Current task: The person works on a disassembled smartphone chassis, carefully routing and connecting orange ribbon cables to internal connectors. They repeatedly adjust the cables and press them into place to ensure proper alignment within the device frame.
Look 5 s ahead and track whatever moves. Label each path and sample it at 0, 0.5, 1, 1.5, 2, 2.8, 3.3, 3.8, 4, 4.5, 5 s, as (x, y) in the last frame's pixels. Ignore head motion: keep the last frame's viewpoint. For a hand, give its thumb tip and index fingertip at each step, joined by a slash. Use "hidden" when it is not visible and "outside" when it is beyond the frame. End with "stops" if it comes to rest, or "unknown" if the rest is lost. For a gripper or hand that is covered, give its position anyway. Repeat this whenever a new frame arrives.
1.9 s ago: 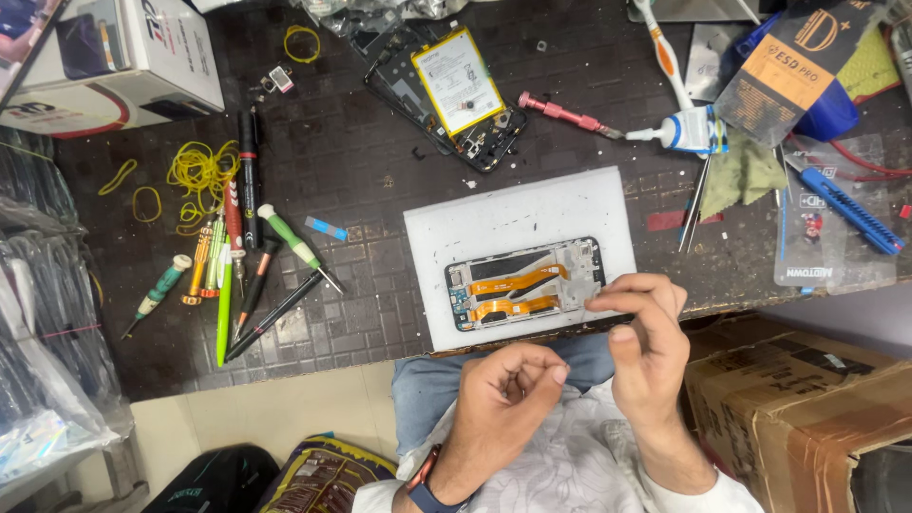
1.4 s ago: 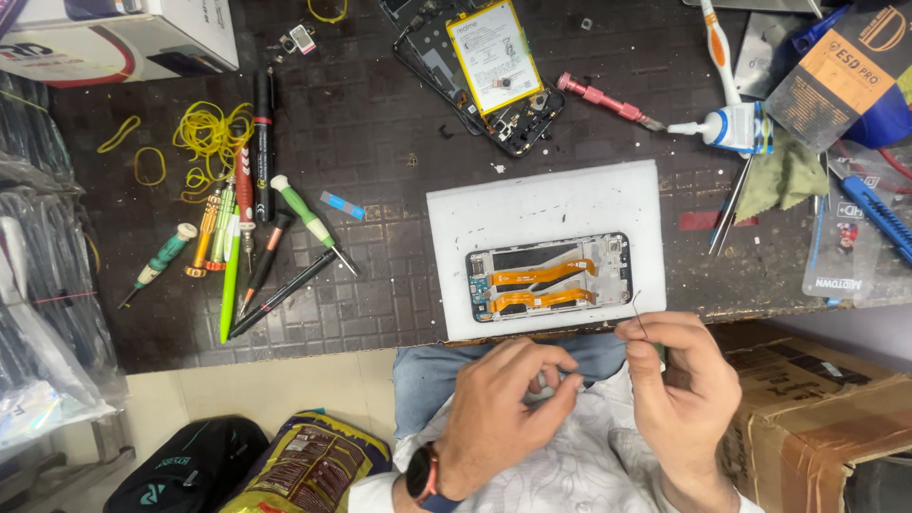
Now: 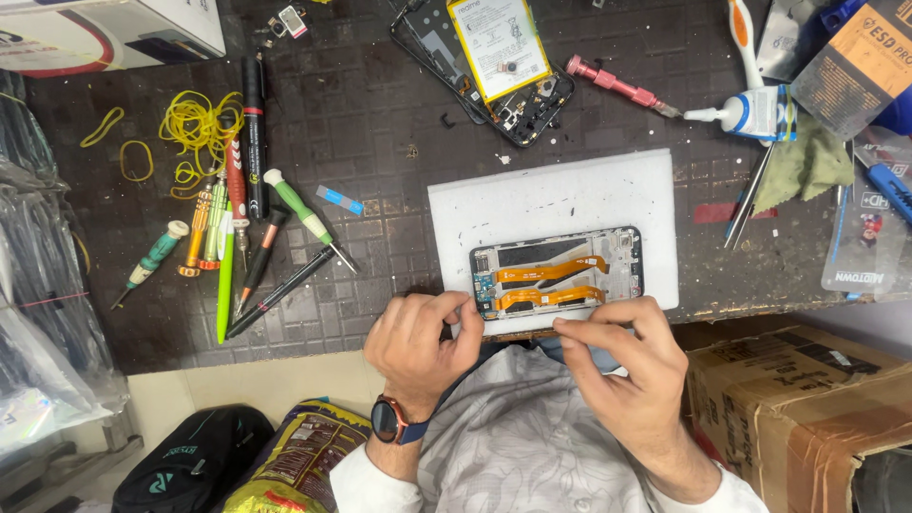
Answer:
thin black antenna cable: (556, 326) (512, 316) (514, 291) (511, 289) (525, 268) (510, 272) hidden hidden hidden (511, 271) (545, 277)
left hand: (464, 299)/(462, 299) (464, 299)/(462, 299) (461, 298)/(458, 299) (462, 297)/(458, 299) (461, 296)/(459, 298) (460, 294)/(458, 295) (465, 290)/(462, 292) (471, 264)/(460, 238) (475, 259)/(459, 238) (480, 269)/(469, 238) (534, 294)/(533, 280)
right hand: (566, 338)/(565, 323) (522, 317)/(529, 311) (524, 297)/(531, 290) (524, 293)/(526, 287) (537, 272)/(539, 267) (518, 271)/(525, 261) (523, 262)/(523, 256) (524, 256)/(523, 250) (523, 262)/(522, 256) (540, 272)/(536, 264) (549, 269)/(557, 256)

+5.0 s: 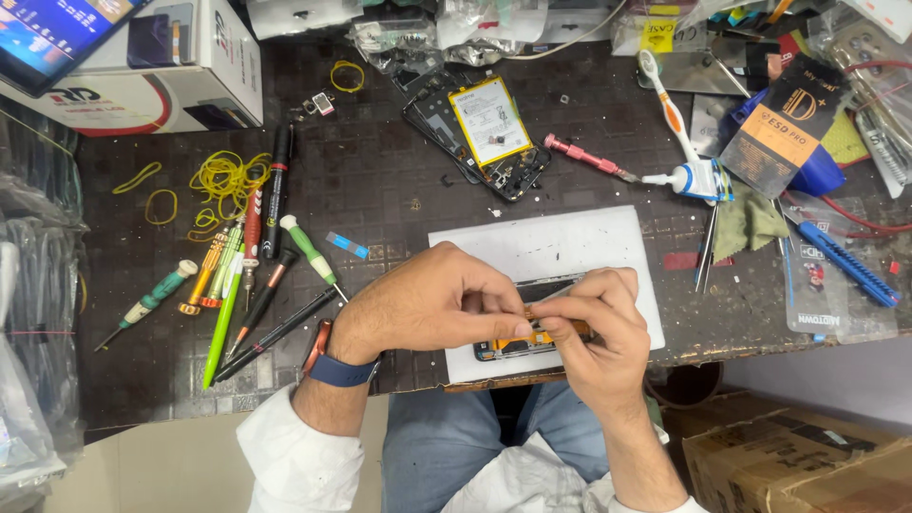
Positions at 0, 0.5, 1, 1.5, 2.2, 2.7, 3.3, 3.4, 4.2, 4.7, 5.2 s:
thin black antenna cable: (533, 321) (549, 272) (545, 252) (551, 275) (571, 281) (552, 322) (558, 329) (558, 330) (530, 324) (497, 321) (496, 324)
left hand: (524, 332)/(522, 323) (510, 289)/(506, 285) (503, 273)/(497, 274) (508, 304)/(506, 299) (521, 290)/(526, 285) (526, 291)/(515, 308) (524, 297)/(512, 314) (524, 310)/(514, 314) (518, 329)/(506, 325) (467, 328)/(461, 303) (465, 337)/(464, 316)
right hand: (536, 316)/(542, 304) (726, 320)/(661, 297) (672, 301)/(662, 282) (573, 293)/(584, 264) (576, 309)/(589, 311) (540, 317)/(545, 322) (539, 330)/(549, 334) (541, 327)/(551, 332) (518, 329)/(533, 324) (505, 326)/(510, 315) (504, 327)/(511, 317)

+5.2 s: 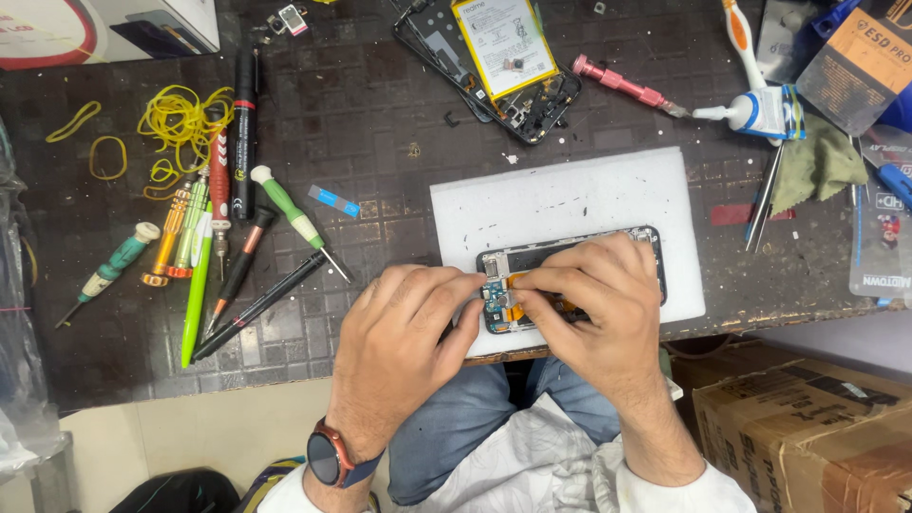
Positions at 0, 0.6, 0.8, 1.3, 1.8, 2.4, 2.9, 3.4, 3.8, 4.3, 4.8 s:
left hand: (475, 304)/(474, 281) (479, 305)/(479, 284) (476, 315)/(486, 285) (472, 319)/(492, 285) stops

